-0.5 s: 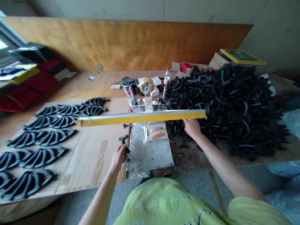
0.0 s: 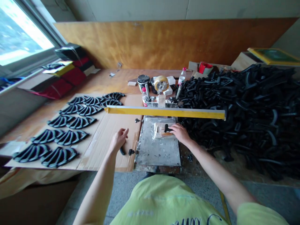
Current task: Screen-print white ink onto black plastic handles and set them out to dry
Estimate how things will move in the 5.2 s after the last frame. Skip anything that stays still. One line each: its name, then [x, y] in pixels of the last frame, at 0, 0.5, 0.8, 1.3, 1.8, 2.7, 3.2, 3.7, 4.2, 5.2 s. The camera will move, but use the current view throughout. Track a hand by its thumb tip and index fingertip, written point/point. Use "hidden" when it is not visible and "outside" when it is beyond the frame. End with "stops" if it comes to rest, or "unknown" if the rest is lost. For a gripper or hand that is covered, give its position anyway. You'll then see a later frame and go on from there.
screen printing frame: [164, 112] [162, 136] [160, 142] [160, 141] [160, 140] [162, 112] [162, 112] [161, 141] [160, 141] hidden
small ink-covered squeegee: [161, 100] [161, 100] [157, 115] [154, 125] [157, 105] [157, 105] [157, 105] [157, 105] [154, 128] [159, 103]
black plastic handle: [170, 129] hidden hidden hidden hidden [112, 151] stops
left hand: [128, 130]/[127, 134] [131, 126]/[138, 126] [143, 141]/[141, 136] [142, 141]/[141, 137] [135, 134]/[139, 132] [116, 149]/[120, 157] [126, 122]/[130, 125] [135, 132]/[140, 132] [142, 141]/[141, 137] unknown
right hand: [172, 132]/[169, 129] [183, 120]/[180, 119] [162, 116]/[160, 113] [165, 127]/[162, 129] [165, 108]/[163, 100] [191, 143]/[187, 144] [167, 134]/[164, 131] [183, 118]/[180, 115] [164, 129]/[162, 130] [180, 107]/[179, 105]

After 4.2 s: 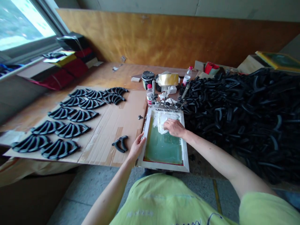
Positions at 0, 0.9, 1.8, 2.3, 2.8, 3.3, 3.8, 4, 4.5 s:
screen printing frame: [165, 139] hidden [175, 111] [175, 111] [169, 134] [164, 139] [163, 139] [165, 140] [177, 112]
small ink-covered squeegee: [164, 126] [167, 101] [167, 101] [167, 101] [167, 101] [164, 121] [164, 129] [164, 117] [168, 101]
black plastic handle: hidden hidden hidden [175, 128] hidden hidden hidden hidden [168, 129]
right hand: [168, 127]/[166, 128] [185, 106]/[184, 105] [207, 126]/[207, 126] [180, 130]/[177, 127] unknown

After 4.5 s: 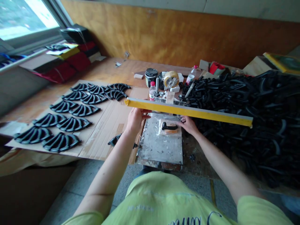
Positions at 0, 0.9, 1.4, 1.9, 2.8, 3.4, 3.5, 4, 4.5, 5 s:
screen printing frame: [183, 111] [182, 110] [182, 110] [173, 134] [166, 139] [186, 108] [184, 112] [143, 101] stops
small ink-covered squeegee: [170, 98] [170, 98] [170, 98] [170, 98] [166, 129] [170, 97] stops
black plastic handle: [169, 128] [112, 148] [111, 146] stops
black plastic handle: hidden hidden [172, 125] hidden hidden [170, 127] [170, 127] [122, 149] [109, 149] [107, 148]
left hand: [141, 102]/[146, 103] [114, 148]/[117, 154] [134, 119]/[136, 122] [138, 120]/[146, 121] [147, 135]/[146, 131] [138, 101]/[147, 102] [139, 104]/[146, 103] [121, 147]/[128, 147] [110, 147]/[115, 153] [119, 148]/[115, 145]
right hand: [180, 122]/[181, 118] [210, 126]/[210, 123] [175, 128]/[172, 127] unknown

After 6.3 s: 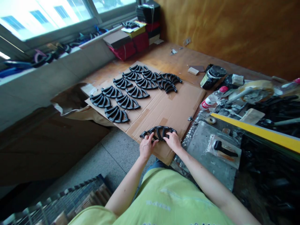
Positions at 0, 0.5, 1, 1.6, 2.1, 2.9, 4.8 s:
screen printing frame: [258, 128] [258, 128] [258, 128] [258, 128] [258, 128] [281, 186] outside
black plastic handle: [172, 132] [170, 132] [170, 126] [170, 98] [167, 97] [198, 110] [198, 110]
black plastic handle: [165, 132] [164, 133] [165, 124] [166, 97] [163, 95] [184, 105] [184, 105]
black plastic handle: [158, 133] [159, 132] [160, 121] [163, 94] [160, 93] [181, 104] [181, 104]
black plastic handle: [152, 133] [153, 130] [156, 118] [159, 91] [156, 91] [175, 102] [175, 102]
black plastic handle: [145, 134] [147, 131] [150, 118] [155, 92] [151, 92] [170, 102] [170, 102]
left hand: [157, 141]/[153, 134] [161, 141]/[156, 133] [165, 131]/[162, 125] [165, 103]/[163, 98] [163, 101]/[159, 96] [228, 135]/[223, 138] [246, 125]/[236, 119]
right hand: [165, 138]/[167, 134] [167, 138]/[166, 134] [164, 132]/[166, 127] [172, 133]/[170, 129] [178, 140]/[176, 136] [276, 163]/[270, 157] [255, 150]/[255, 147]

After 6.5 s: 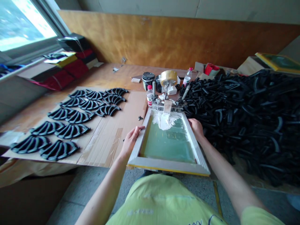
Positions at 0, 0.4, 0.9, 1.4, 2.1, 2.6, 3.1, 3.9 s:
screen printing frame: [167, 140] [164, 140] [164, 141] [182, 111] [178, 112] [178, 112] [168, 138] [164, 142]
small ink-covered squeegee: [167, 107] [164, 122] [164, 128] [169, 101] [169, 101] [169, 101] [169, 101] [162, 127]
black plastic handle: hidden hidden hidden [167, 129] [117, 147] [121, 146] stops
left hand: [140, 128]/[144, 127] [146, 137]/[144, 132] [146, 137]/[144, 132] [137, 106]/[141, 104] [121, 146]/[124, 155] [132, 122]/[133, 125] [140, 125]/[145, 125] [146, 137]/[145, 133]
right hand: [185, 119]/[184, 115] [167, 123]/[166, 123] [166, 129]/[164, 129] [185, 116]/[185, 116] [186, 133]/[185, 132] [174, 130]/[172, 128] [185, 119]/[183, 115] [169, 129]/[165, 130]

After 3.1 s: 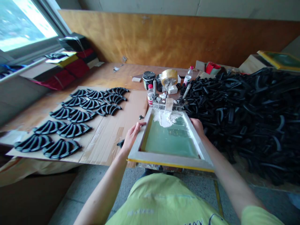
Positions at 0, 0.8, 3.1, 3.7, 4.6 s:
screen printing frame: [169, 137] [165, 140] [170, 135] [166, 139] [182, 114]
small ink-covered squeegee: [169, 105] [164, 126] [169, 103] [166, 129] [169, 100]
left hand: [141, 124]/[146, 124] [147, 136]/[146, 132] [139, 120]/[146, 121] [148, 136]/[146, 132] [137, 104]/[142, 103]
right hand: [185, 118]/[184, 114] [170, 128]/[166, 129] unknown

